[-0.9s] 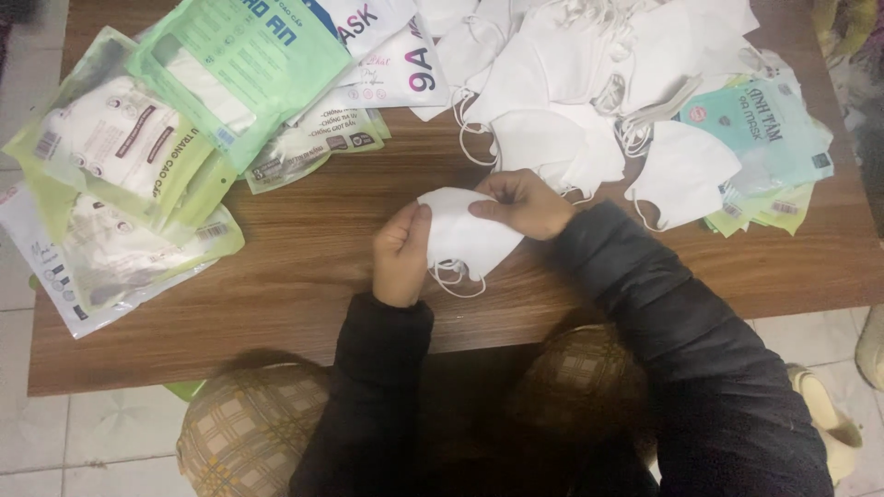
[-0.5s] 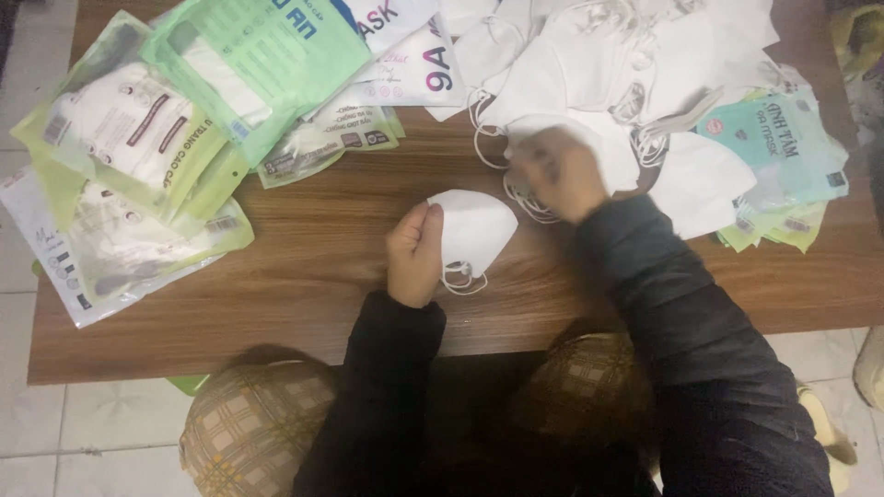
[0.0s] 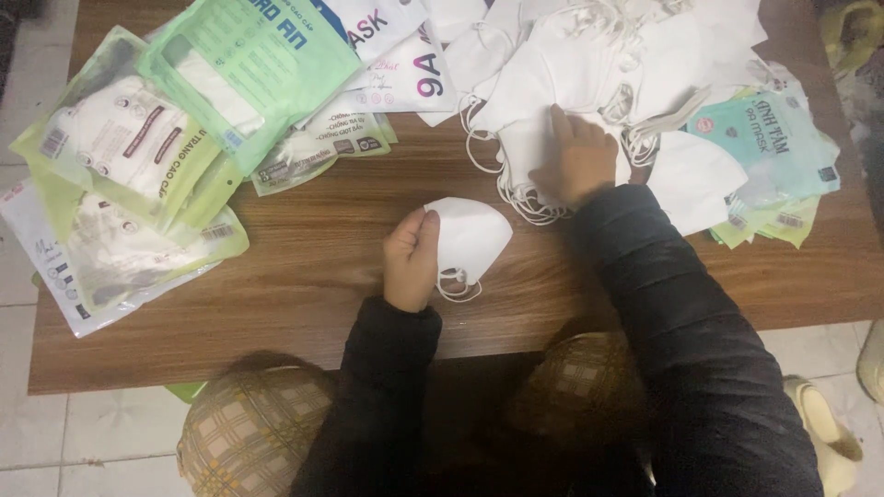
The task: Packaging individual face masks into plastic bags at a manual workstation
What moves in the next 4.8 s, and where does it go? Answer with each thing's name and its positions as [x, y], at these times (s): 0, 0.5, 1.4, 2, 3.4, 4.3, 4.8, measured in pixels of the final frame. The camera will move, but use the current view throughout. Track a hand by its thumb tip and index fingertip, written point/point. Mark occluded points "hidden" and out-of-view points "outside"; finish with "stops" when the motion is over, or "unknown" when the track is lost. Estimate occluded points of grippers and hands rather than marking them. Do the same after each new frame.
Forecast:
small stack of white folded masks: [468, 239] [465, 238] [462, 237] [451, 231] [462, 241] [453, 237] [466, 243]
white folded face mask: [558, 156] [558, 156] [555, 159] [526, 174] [465, 233] [452, 230] hidden
white folded face mask: hidden hidden hidden hidden [556, 153] [510, 178] [470, 233]
left hand: [433, 212]/[445, 208] [430, 211]/[443, 206] [430, 211]/[444, 206] [418, 207]/[430, 200] [433, 211]/[441, 202] [421, 206]/[428, 199] [437, 208]/[444, 199]
right hand: [536, 173]/[554, 104] [550, 166]/[555, 138] [544, 167]/[542, 134] [532, 154]/[539, 143] [540, 174]/[554, 123] [515, 165]/[516, 155] [474, 217]/[475, 214]

